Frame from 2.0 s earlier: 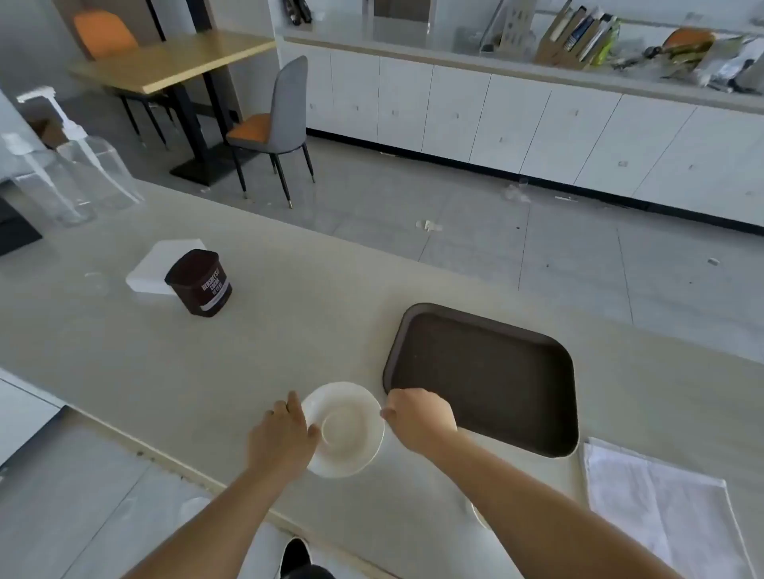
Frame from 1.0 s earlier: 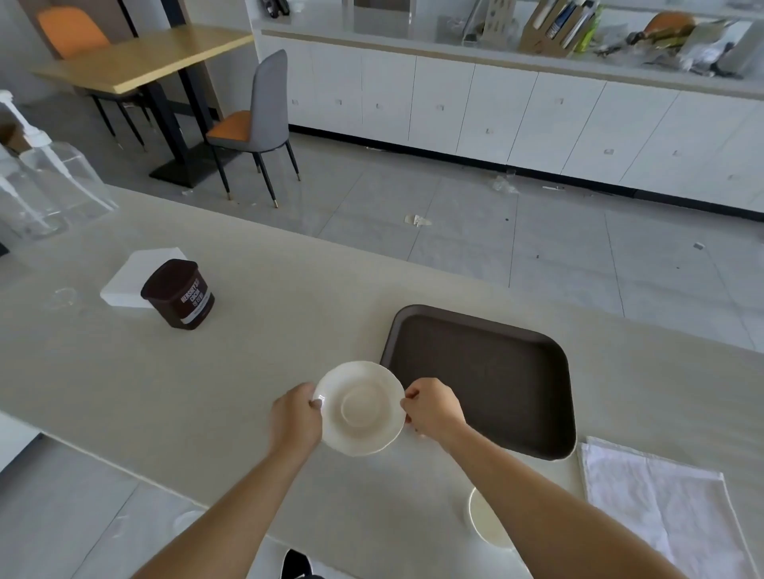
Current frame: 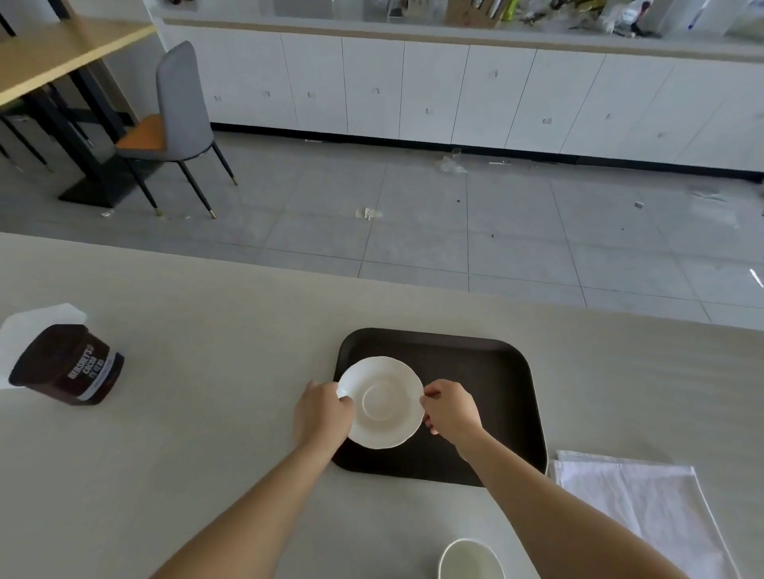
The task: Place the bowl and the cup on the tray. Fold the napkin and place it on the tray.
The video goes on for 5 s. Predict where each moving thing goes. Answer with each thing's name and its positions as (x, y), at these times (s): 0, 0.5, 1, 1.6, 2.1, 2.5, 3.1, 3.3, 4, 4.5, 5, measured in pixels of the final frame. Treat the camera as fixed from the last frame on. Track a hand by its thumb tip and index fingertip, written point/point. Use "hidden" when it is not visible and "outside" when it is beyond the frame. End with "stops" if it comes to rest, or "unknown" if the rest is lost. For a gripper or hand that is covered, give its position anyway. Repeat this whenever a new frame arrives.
white cup with handle: (470, 563) (470, 563) (470, 563) (470, 563) (466, 558) (469, 489) (461, 411) (459, 413) stops
left hand: (334, 401)/(331, 409) (324, 410)/(330, 405) (319, 458)/(303, 424) (319, 460)/(302, 427) (321, 459)/(301, 427) (321, 459)/(301, 427) (323, 456)/(301, 425) (324, 456)/(302, 425) (323, 457)/(303, 426) (416, 538)/(425, 527) outside
right hand: (427, 396)/(420, 396) (425, 398)/(424, 394) (472, 448)/(467, 457) outside outside (496, 534)/(501, 540) (484, 435)/(484, 443) (480, 438)/(482, 447) (482, 457)/(489, 453) (597, 530)/(590, 511) outside

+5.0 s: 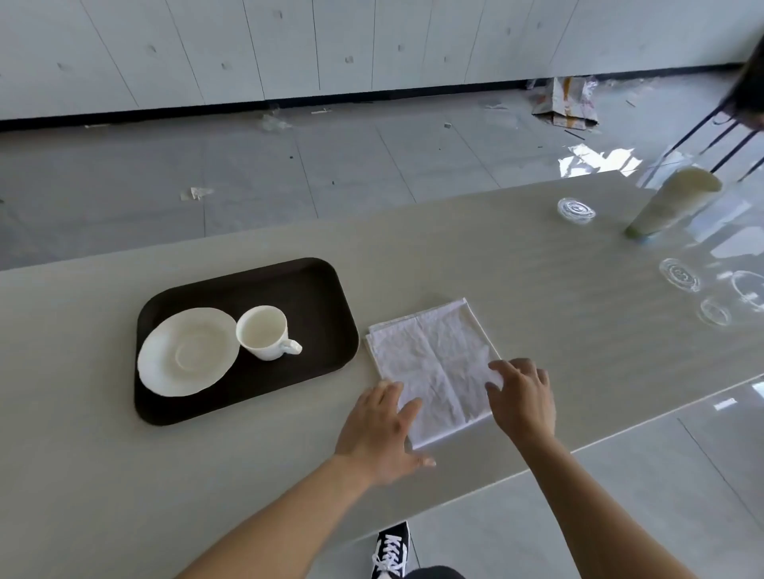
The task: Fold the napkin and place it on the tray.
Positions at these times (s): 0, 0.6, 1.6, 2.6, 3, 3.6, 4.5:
white cloth napkin: (437, 370) (440, 369) (412, 381) (405, 388) (402, 393) (398, 391) (415, 389)
left hand: (430, 461)/(418, 398) (396, 416)/(393, 429) (360, 387)/(351, 360) (393, 427)/(377, 387) (366, 417)/(335, 385) (361, 407)/(358, 406) (372, 397)/(366, 376)
right hand: (490, 386)/(491, 366) (522, 404)/(505, 401) (462, 344)/(465, 349) (428, 390)/(447, 347) (413, 387)/(416, 356) (400, 389)/(399, 365) (467, 382)/(473, 370)

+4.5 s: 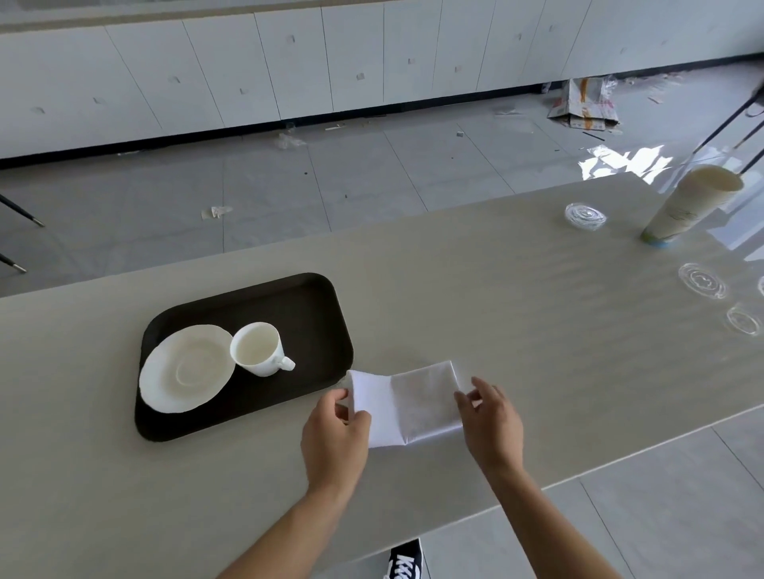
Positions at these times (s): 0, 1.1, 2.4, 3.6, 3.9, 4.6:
white cloth napkin: (407, 406) (420, 388) (414, 402) (336, 304) (312, 274) (303, 299)
left hand: (360, 415)/(355, 393) (430, 438)/(439, 436) (385, 449)/(388, 446) (302, 337)/(313, 329) (282, 298)/(294, 289) (278, 317)/(287, 320)
right hand: (463, 398)/(470, 386) (467, 416)/(463, 408) (442, 424)/(460, 435) (363, 326)/(370, 335) (337, 293)/(345, 300) (324, 318)/(331, 321)

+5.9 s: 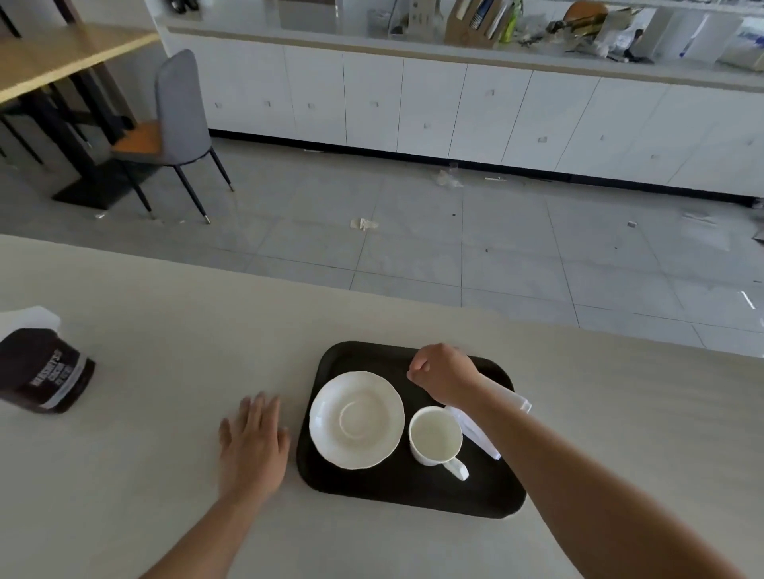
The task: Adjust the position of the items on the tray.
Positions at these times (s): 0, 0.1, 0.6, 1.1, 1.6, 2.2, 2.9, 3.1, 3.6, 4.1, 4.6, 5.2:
shallow white bowl: (357, 419) (357, 419) (357, 419) (358, 407) (360, 381) stops
white cup with handle: (434, 437) (434, 437) (434, 437) (434, 437) (434, 437) (434, 437) (434, 437) (434, 437) (434, 435) (432, 398) (423, 378) (426, 381)
right hand: (411, 370)/(413, 374) (400, 372)/(403, 374) (386, 389)/(392, 388) (391, 378)/(392, 382) (398, 360)/(395, 366) (396, 362)/(394, 365) (473, 400)/(466, 404) (469, 429)/(465, 443) (451, 464)/(463, 476) (435, 420)/(443, 443) (417, 395)/(422, 420) (417, 400)/(420, 427)

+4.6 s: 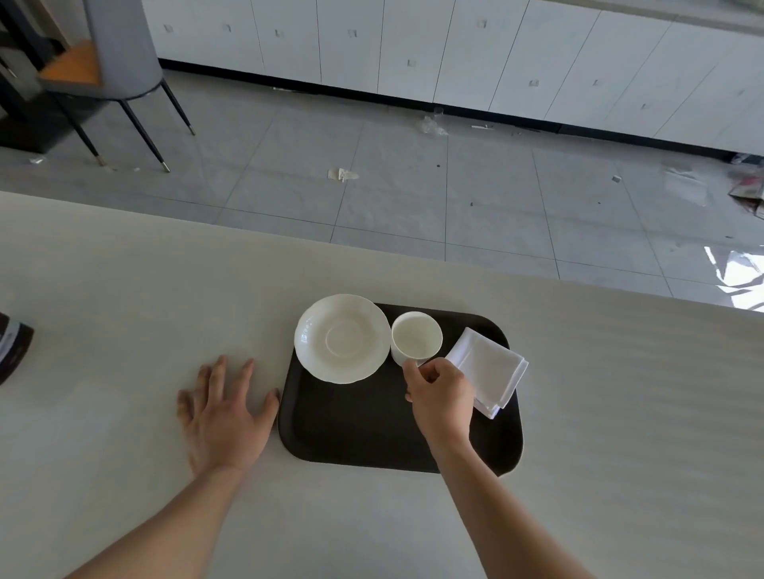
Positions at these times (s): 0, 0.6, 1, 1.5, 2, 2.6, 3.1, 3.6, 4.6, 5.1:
left hand: (270, 394)/(247, 366) (269, 395)/(246, 366) (270, 394)/(247, 366) (270, 395)/(247, 366) (268, 394)/(266, 370) (485, 405)/(451, 362) (491, 415)/(459, 371) (485, 413)/(456, 369) (474, 416)/(452, 372) (467, 416)/(446, 372)
right hand: (410, 357)/(415, 383) (410, 362)/(413, 390) (408, 364)/(412, 386) (406, 365)/(420, 381) (507, 411)/(511, 417) (509, 379)/(516, 379) (511, 361)/(510, 361) (507, 361)/(501, 336) (491, 352)/(504, 356) (492, 401)/(501, 377)

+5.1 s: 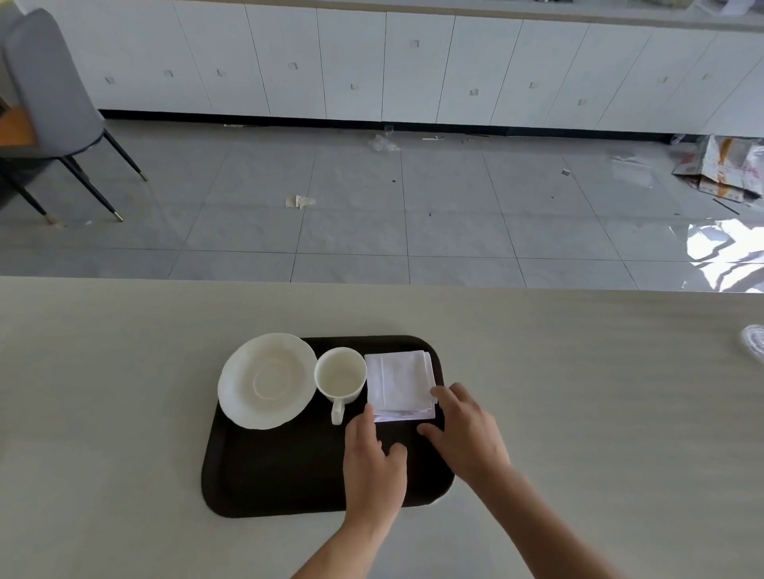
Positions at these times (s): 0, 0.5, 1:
right hand: (423, 424)/(432, 397) (435, 417)/(436, 416) (434, 412)/(435, 415)

